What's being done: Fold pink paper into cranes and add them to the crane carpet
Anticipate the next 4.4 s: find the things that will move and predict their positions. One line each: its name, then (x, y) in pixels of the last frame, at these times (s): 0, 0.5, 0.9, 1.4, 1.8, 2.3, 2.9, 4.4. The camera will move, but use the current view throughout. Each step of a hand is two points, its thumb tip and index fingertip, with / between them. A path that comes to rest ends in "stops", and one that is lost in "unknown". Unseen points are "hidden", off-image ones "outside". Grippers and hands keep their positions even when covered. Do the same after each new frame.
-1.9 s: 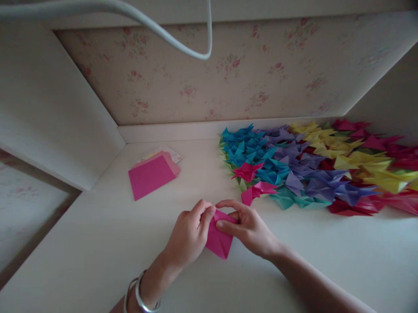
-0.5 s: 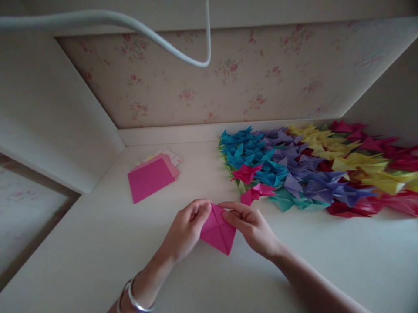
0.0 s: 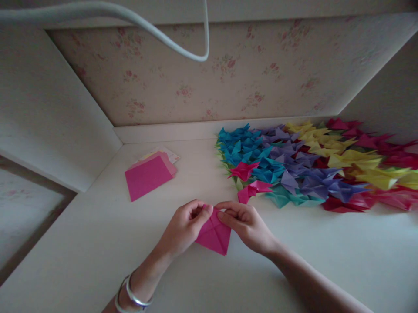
folded pink origami paper: (214, 231) (214, 234) (211, 234) (212, 237) (215, 238) (206, 228) (212, 214) (219, 222)
left hand: (214, 207)/(213, 216) (215, 210)/(215, 220) (208, 203)/(202, 222) (210, 205)/(205, 221) (212, 206)/(211, 221) (211, 204)/(211, 211) (218, 216)/(221, 222) (214, 213)/(217, 205)
right hand: (217, 214)/(212, 213) (216, 214)/(214, 224) (215, 214)/(222, 232) (210, 227)/(210, 223) (210, 228)/(211, 214) (219, 222)/(210, 218) (224, 210)/(222, 220) (226, 214)/(222, 212)

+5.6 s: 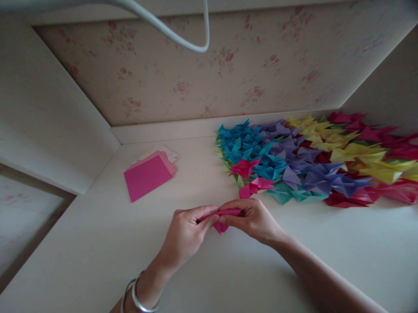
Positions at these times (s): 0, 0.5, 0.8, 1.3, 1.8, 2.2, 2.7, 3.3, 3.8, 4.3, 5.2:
folded pink origami paper: (222, 219) (222, 213) (221, 214) (220, 218) (218, 217) (220, 214) (220, 205) (210, 208) (217, 205) (220, 215) (223, 220)
left hand: (220, 216)/(221, 208) (215, 210)/(220, 204) (214, 211)/(218, 204) (213, 215)/(214, 226) (211, 212)/(212, 223) (211, 210)/(211, 221) (206, 205)/(208, 209) (204, 202)/(206, 209) (213, 207)/(217, 202) (219, 215)/(227, 206) (226, 222)/(231, 230)
right hand: (218, 220)/(214, 217) (222, 215)/(222, 201) (221, 216)/(221, 201) (220, 212)/(218, 215) (223, 204)/(222, 211) (228, 199)/(229, 208) (228, 198)/(227, 188) (228, 208)/(234, 209) (218, 219)/(215, 218) (219, 213)/(223, 215) (229, 211)/(228, 223)

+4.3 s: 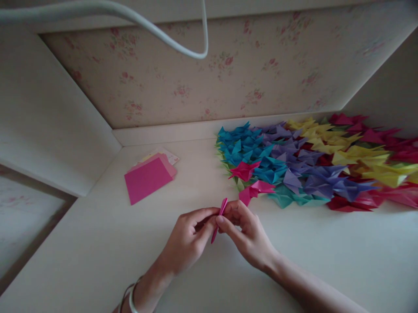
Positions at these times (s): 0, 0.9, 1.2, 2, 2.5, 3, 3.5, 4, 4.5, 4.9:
folded pink origami paper: (219, 219) (222, 224) (219, 223) (216, 221) (221, 228) (215, 227) (220, 214) (220, 227) (220, 213) (214, 211)
left hand: (218, 218)/(226, 210) (226, 226)/(230, 235) (222, 220)/(231, 211) (213, 220)/(222, 204) (217, 218)/(221, 211) (213, 211)/(206, 205) (215, 210)/(218, 211) (217, 214)/(218, 231) (226, 219)/(229, 227) (218, 214)/(218, 231)
right hand: (219, 217)/(222, 219) (228, 215)/(227, 227) (226, 215)/(225, 227) (228, 222)/(218, 212) (235, 222)/(216, 220) (228, 224)/(211, 221) (225, 207)/(224, 213) (220, 211)/(225, 229) (227, 204)/(226, 215) (223, 209)/(223, 220)

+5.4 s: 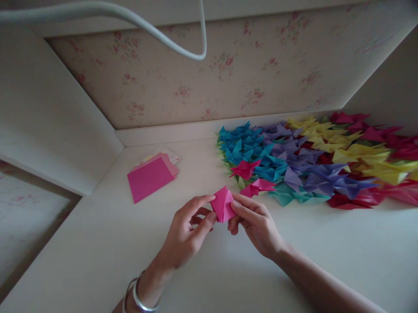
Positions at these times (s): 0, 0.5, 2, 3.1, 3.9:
folded pink origami paper: (223, 205) (219, 211) (219, 220) (219, 215) (225, 225)
left hand: (214, 215)/(217, 201) (210, 209)/(214, 208) (217, 211)/(222, 204) (216, 212)/(222, 214) (214, 216)/(222, 216)
right hand: (231, 202)/(222, 205) (231, 206)/(221, 198) (219, 212)/(217, 214) (226, 214)/(218, 214) (237, 221)/(231, 226)

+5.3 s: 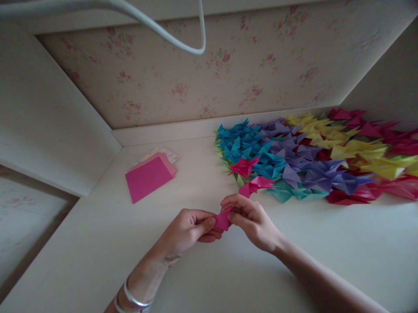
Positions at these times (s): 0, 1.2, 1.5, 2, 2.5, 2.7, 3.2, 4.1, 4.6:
folded pink origami paper: (222, 220) (221, 221) (217, 221) (216, 216) (219, 215) (219, 215) (219, 219) (219, 209) (220, 216)
left hand: (221, 220)/(226, 227) (219, 215)/(218, 228) (217, 215)/(219, 222) (210, 213)/(215, 217) (213, 212)/(218, 211) (214, 210)/(220, 218) (216, 215)/(219, 225) (212, 206)/(219, 210) (216, 210)/(221, 216)
right hand: (229, 216)/(221, 209) (226, 215)/(221, 208) (224, 214)/(217, 207) (220, 211)/(215, 202) (222, 203)/(219, 214) (223, 204)/(220, 216) (223, 208)/(221, 218) (221, 205)/(221, 218) (219, 209)/(225, 225)

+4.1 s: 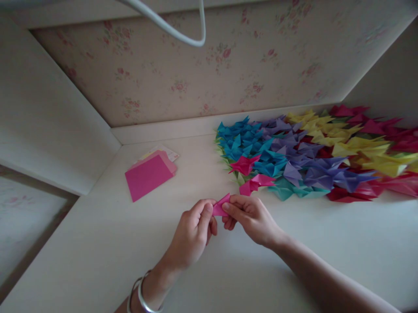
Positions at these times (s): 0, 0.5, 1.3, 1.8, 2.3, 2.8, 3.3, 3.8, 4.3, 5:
folded pink origami paper: (220, 207) (221, 214) (216, 216) (215, 207) (219, 215) (217, 204) (216, 203) (219, 207) (219, 205) (217, 208)
left hand: (213, 204)/(220, 208) (217, 208)/(222, 213) (209, 203)/(212, 209) (211, 202)/(211, 207) (217, 213)/(220, 223) (211, 201)/(216, 210) (211, 205)/(214, 208) (210, 206)/(216, 208) (208, 205)/(213, 209) (204, 201)/(210, 200)
right hand: (222, 203)/(222, 216) (220, 207)/(226, 223) (209, 227)/(212, 231) (218, 209)/(218, 221) (221, 214)/(224, 230) (227, 200)/(220, 202) (225, 205)/(219, 203) (224, 204)/(220, 208) (226, 200)/(224, 205) (225, 205)/(221, 210)

